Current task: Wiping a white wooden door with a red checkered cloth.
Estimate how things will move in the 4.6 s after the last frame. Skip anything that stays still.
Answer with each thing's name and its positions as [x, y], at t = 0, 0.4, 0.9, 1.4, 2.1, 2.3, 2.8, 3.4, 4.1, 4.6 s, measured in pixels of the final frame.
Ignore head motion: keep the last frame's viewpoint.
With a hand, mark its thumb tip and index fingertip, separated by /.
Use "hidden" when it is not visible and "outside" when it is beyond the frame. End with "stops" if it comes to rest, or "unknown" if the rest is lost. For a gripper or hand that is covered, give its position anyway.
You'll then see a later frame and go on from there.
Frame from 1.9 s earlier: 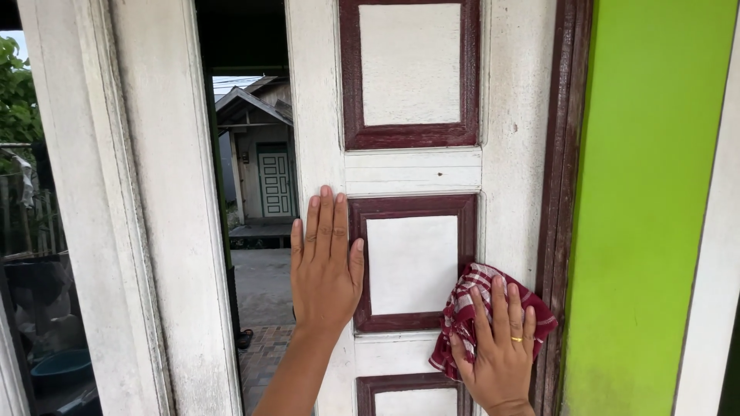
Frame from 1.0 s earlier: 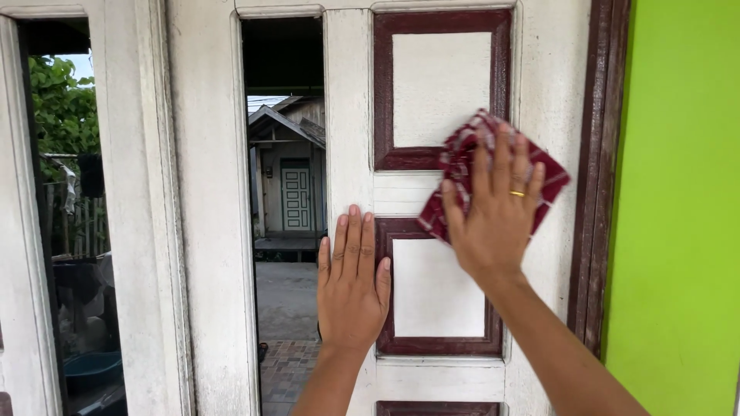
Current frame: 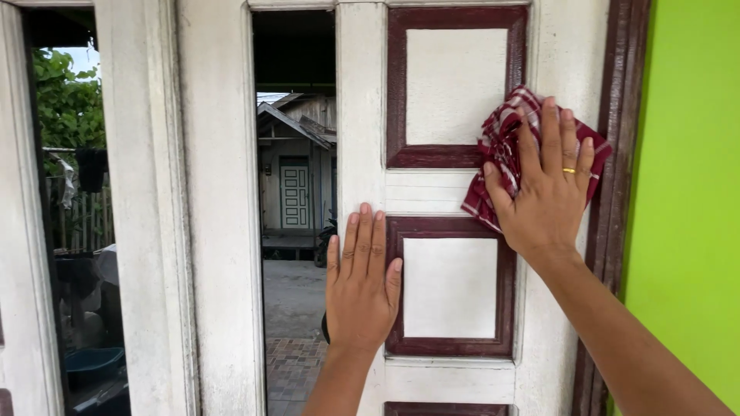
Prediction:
red checkered cloth: [534, 159] [415, 155] [531, 107] [518, 70] [479, 133] [544, 133] [432, 251] [498, 265] [444, 345] [507, 377]
right hand: [486, 166]/[520, 120] [365, 173]/[386, 111] [472, 122]/[505, 69] [472, 62]/[513, 21] [441, 153]/[447, 93] [501, 151]/[530, 111] [393, 269]/[407, 217] [447, 281]/[470, 230] [428, 379]/[412, 320] [466, 394]/[491, 352]

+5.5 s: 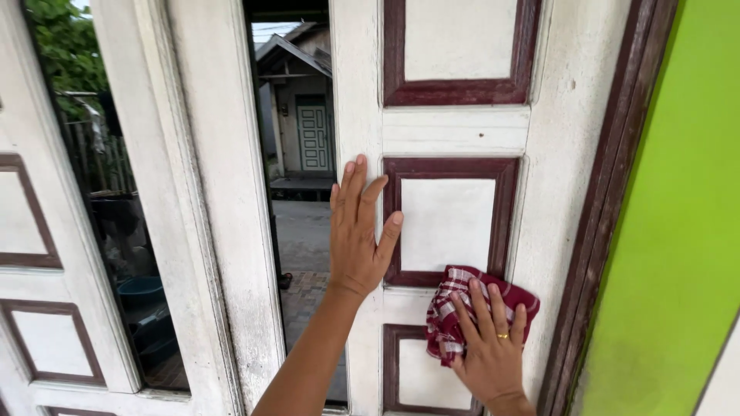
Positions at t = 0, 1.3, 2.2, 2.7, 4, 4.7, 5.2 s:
red checkered cloth: [480, 317] [388, 169] [380, 381] [384, 352] [377, 289] [388, 283] [381, 152]
left hand: [401, 214]/[386, 175] [405, 152]/[386, 111] [390, 375]/[369, 348] [391, 345]/[366, 319] [383, 278]/[365, 246] [423, 284]/[382, 246] [408, 149]/[379, 101]
right hand: [454, 338]/[454, 292] [507, 227]/[542, 175] [504, 225]/[547, 174] [501, 226]/[545, 174] [508, 225]/[546, 173] [513, 231]/[550, 178] [464, 98]/[495, 30]

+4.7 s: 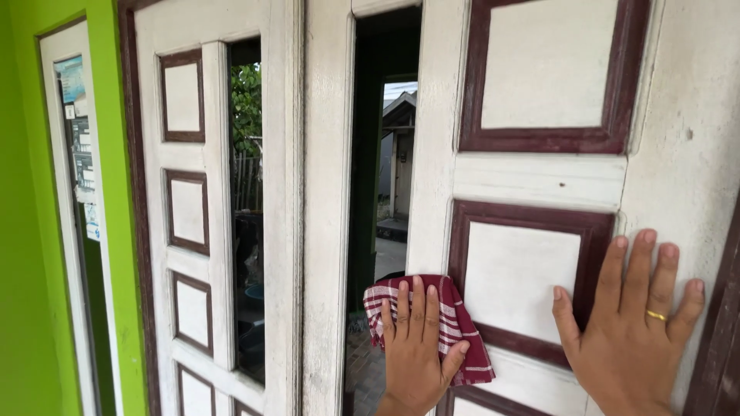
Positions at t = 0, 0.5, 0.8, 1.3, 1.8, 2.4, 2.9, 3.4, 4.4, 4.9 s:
red checkered cloth: [428, 327] [434, 195] [431, 103] [424, 3] [357, 25] [333, 82] [336, 194] [334, 96] [332, 224] [332, 140]
left hand: [466, 340]/[428, 287] [460, 194]/[438, 149] [458, 93]/[436, 50] outside [385, 19]/outside [354, 76]/[341, 34] [354, 196]/[346, 165] [351, 89]/[344, 55] [349, 229]/[345, 196] [344, 137]/[348, 107]
right hand: [565, 296]/[627, 244] [514, 148]/[552, 87] [507, 108]/[537, 53] [499, 113]/[529, 55] [493, 115]/[526, 67] [413, 100]/[437, 49] [377, 116]/[404, 70] [373, 118]/[400, 73] [377, 123]/[403, 77] [378, 123]/[403, 78]

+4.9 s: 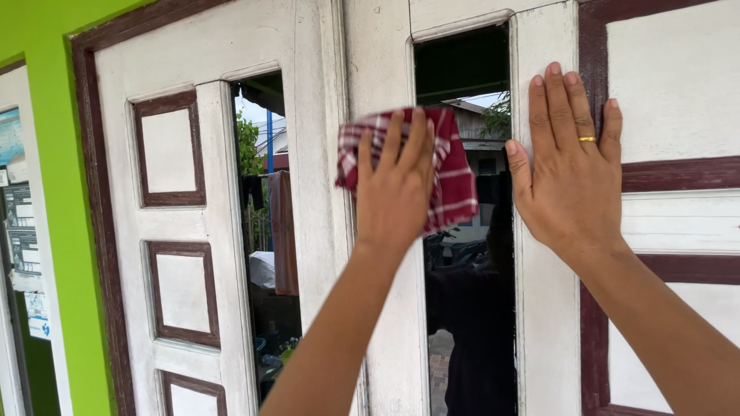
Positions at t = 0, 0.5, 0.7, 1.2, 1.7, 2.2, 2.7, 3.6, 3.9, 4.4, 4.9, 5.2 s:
red checkered cloth: [407, 169] [393, 228] [407, 217] [384, 163] [392, 190] [379, 123] [339, 29] [360, 149] [358, 215] [360, 343] outside [353, 407]
left hand: [425, 164]/[430, 125] [395, 163]/[405, 139] [387, 147]/[398, 126] [390, 94]/[404, 69] [416, 202]/[409, 165] [412, 115]/[395, 79] [355, 8]/outside [356, 144]/[329, 84] [360, 210]/[329, 152] [368, 334]/[345, 297] outside outside/[366, 375]
right hand: [513, 143]/[538, 82] [508, 148]/[539, 88] [475, 178]/[482, 117] [455, 261]/[417, 213] [455, 258]/[461, 225] [505, 157]/[524, 101] [498, 160]/[511, 116] [513, 167]/[525, 122] [517, 179]/[544, 125] [506, 199]/[537, 133] [510, 205]/[534, 147] [515, 206]/[535, 148]

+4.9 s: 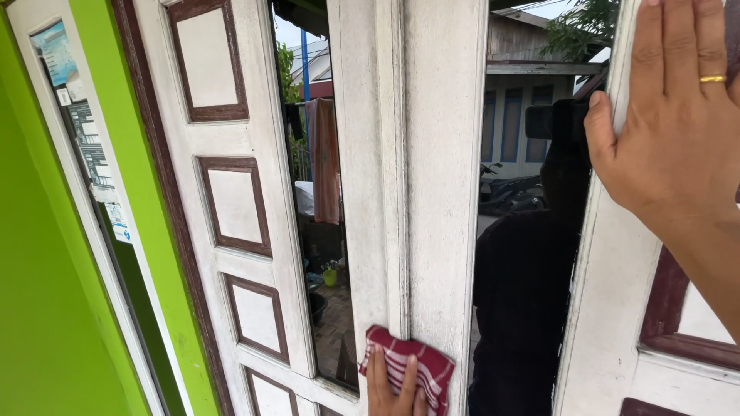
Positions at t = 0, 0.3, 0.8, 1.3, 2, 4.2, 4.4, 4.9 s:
red checkered cloth: [407, 372] [406, 321] [421, 344] [426, 385] outside [516, 386] [531, 314] [518, 385]
left hand: [419, 383]/[412, 354] [448, 340]/[419, 294] [459, 367]/[436, 320] [460, 406]/[444, 365] outside/[484, 406] [544, 395]/[540, 357] [555, 318]/[558, 278] [543, 399]/[541, 355]
right hand: [609, 111]/[662, 28] [615, 112]/[665, 28] [619, 111]/[644, 66] [609, 113]/[636, 58] [624, 123]/[654, 65] outside outside outside

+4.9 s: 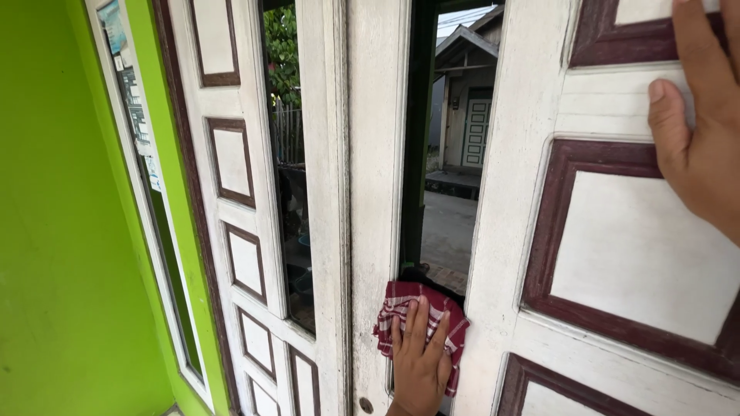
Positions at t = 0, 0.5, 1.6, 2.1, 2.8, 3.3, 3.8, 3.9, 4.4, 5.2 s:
red checkered cloth: [421, 333] [425, 224] outside [603, 41] [521, 43] outside outside outside outside outside
left hand: [440, 347]/[445, 311] [448, 231]/[452, 191] outside [686, 118]/[712, 44] [390, 82]/[392, 28] [357, 48]/[342, 2] [354, 49]/[346, 7] [352, 50]/[344, 9] [341, 52]/[343, 17] [336, 56]/[339, 22]
right hand: [660, 78]/[682, 8] [643, 91]/[673, 7] [649, 87]/outside [716, 40]/outside [447, 87]/outside outside outside outside outside outside

